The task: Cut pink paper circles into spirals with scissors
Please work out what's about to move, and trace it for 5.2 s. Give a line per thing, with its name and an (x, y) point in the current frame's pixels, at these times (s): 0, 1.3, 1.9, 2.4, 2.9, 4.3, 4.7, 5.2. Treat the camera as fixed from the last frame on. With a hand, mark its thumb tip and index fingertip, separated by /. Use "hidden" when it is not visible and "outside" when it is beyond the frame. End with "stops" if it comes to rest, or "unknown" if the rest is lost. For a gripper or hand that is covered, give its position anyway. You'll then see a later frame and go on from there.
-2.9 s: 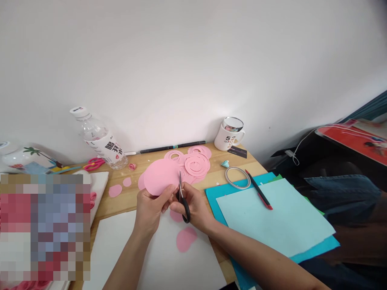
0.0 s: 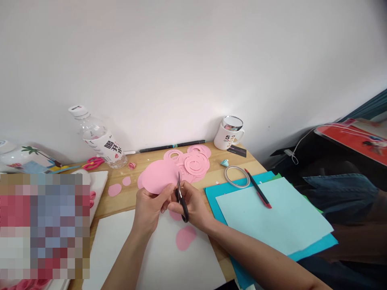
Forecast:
left hand: (174, 187)/(166, 202) (170, 182)/(166, 199) (175, 187)/(170, 199) (172, 185)/(167, 197) (168, 182)/(162, 196) (172, 186)/(166, 199) (171, 183)/(167, 196) (174, 187)/(167, 201)

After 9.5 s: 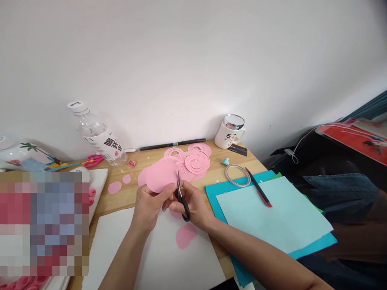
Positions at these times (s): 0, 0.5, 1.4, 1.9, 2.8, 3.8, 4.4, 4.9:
left hand: (175, 185)/(169, 199) (172, 184)/(168, 194) (174, 185)/(165, 200) (173, 185)/(170, 196) (170, 183)/(164, 195) (173, 185)/(168, 198) (170, 183)/(167, 192) (170, 181)/(165, 196)

